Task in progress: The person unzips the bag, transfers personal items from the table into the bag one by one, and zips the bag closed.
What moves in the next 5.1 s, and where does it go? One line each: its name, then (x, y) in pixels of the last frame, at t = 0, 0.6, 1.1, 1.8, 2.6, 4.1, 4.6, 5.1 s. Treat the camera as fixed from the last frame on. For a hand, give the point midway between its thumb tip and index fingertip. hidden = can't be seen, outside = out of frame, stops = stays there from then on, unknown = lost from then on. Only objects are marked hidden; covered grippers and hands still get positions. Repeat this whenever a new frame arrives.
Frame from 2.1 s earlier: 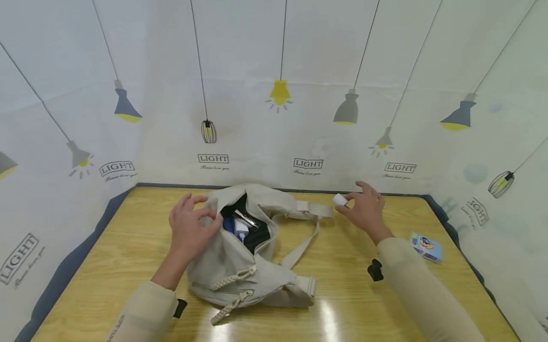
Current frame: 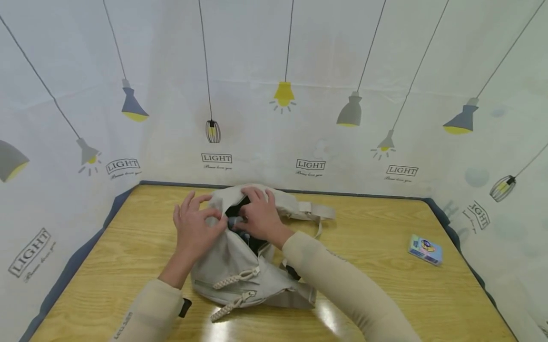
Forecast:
small blue printed pack: (426, 250) (426, 250) (426, 250) (426, 250) (426, 243) (416, 248) (406, 239) (376, 225)
right hand: (241, 220) (248, 214) (275, 205) (343, 215) (403, 236) (408, 245) (399, 237) (371, 224)

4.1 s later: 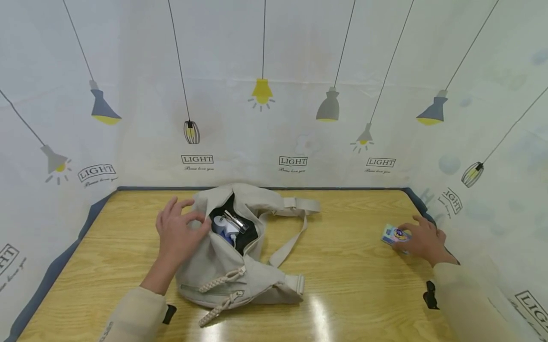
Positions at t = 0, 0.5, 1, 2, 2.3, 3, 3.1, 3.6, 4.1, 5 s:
small blue printed pack: (396, 237) (387, 229) (357, 217) (262, 209) (241, 209) (226, 226) (226, 227) hidden hidden hidden
left hand: (211, 221) (210, 221) (209, 222) (210, 221) (210, 220) (210, 218) (210, 219) (214, 217) (215, 218) (214, 210)
right hand: (390, 234) (380, 227) (353, 217) (264, 210) (244, 212) (237, 223) (238, 227) (231, 232) (247, 219) (256, 210)

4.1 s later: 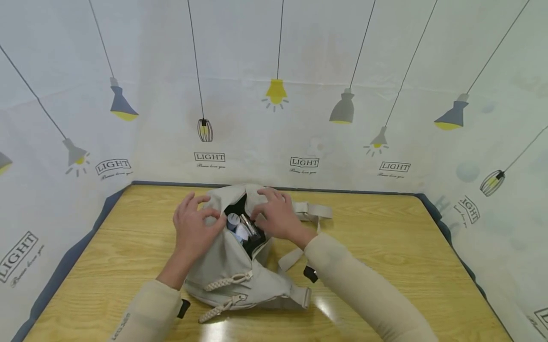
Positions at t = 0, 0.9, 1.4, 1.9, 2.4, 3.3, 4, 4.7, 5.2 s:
light grey shoulder bag: (239, 252) (240, 248) (251, 246) (263, 250) (267, 254) stops
left hand: (226, 216) (224, 208) (239, 199) (260, 216) (271, 230) (281, 217) (280, 238) (288, 272) (289, 268)
right hand: (257, 218) (267, 209) (265, 194) (285, 206) (295, 215) (296, 226) (299, 234) (300, 271) (303, 273)

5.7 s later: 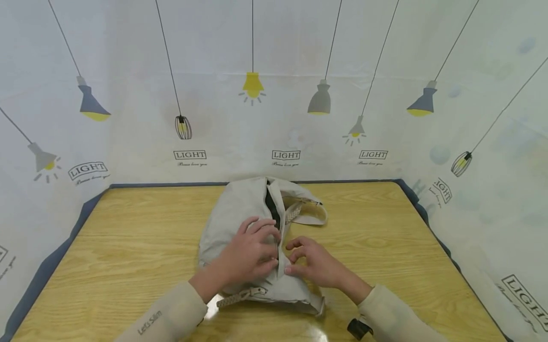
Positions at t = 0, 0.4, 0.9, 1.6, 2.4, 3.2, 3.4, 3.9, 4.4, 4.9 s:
light grey shoulder bag: (251, 246) (251, 246) (251, 246) (252, 248) (252, 255) (250, 258) (249, 259) (248, 260) (250, 263) (250, 264)
left hand: (275, 255) (272, 237) (272, 229) (268, 220) (267, 212) (265, 204) (265, 198) (258, 186) (253, 186) (253, 184)
right hand: (288, 264) (288, 263) (279, 241) (278, 239) (275, 222) (274, 229) (274, 231) (278, 236) (282, 229) (276, 218)

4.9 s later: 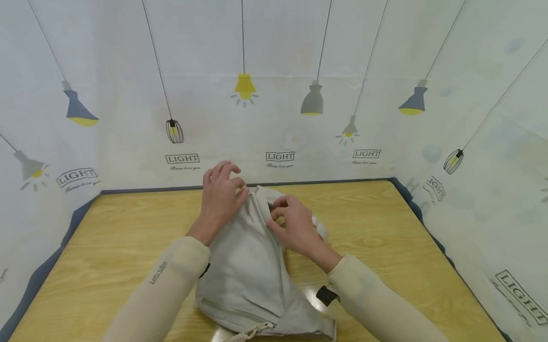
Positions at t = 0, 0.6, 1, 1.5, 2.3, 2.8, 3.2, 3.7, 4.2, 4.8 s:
light grey shoulder bag: (245, 268) (245, 270) (244, 271) (244, 276) (240, 281) (241, 283) (242, 282) (247, 277) (254, 271) (255, 272)
left hand: (247, 187) (247, 182) (242, 181) (244, 194) (243, 204) (244, 205) (244, 207) (240, 200) stops
right hand: (271, 220) (275, 231) (275, 232) (276, 234) (258, 226) (267, 228) (270, 226) (271, 223) (265, 209) (253, 202)

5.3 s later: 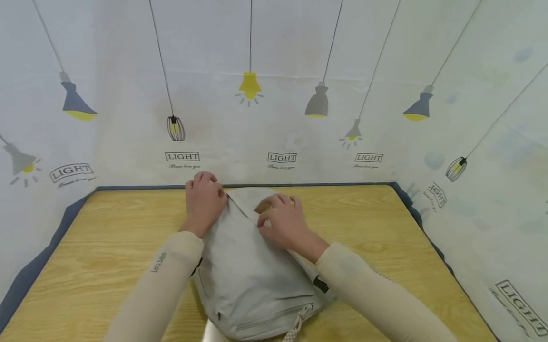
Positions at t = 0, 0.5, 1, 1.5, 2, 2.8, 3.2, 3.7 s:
left hand: (226, 195) (222, 197) (222, 236) (231, 257) (240, 257) unknown
right hand: (263, 223) (286, 221) (324, 220) (332, 219) (335, 216) (331, 216) (328, 216) (326, 216)

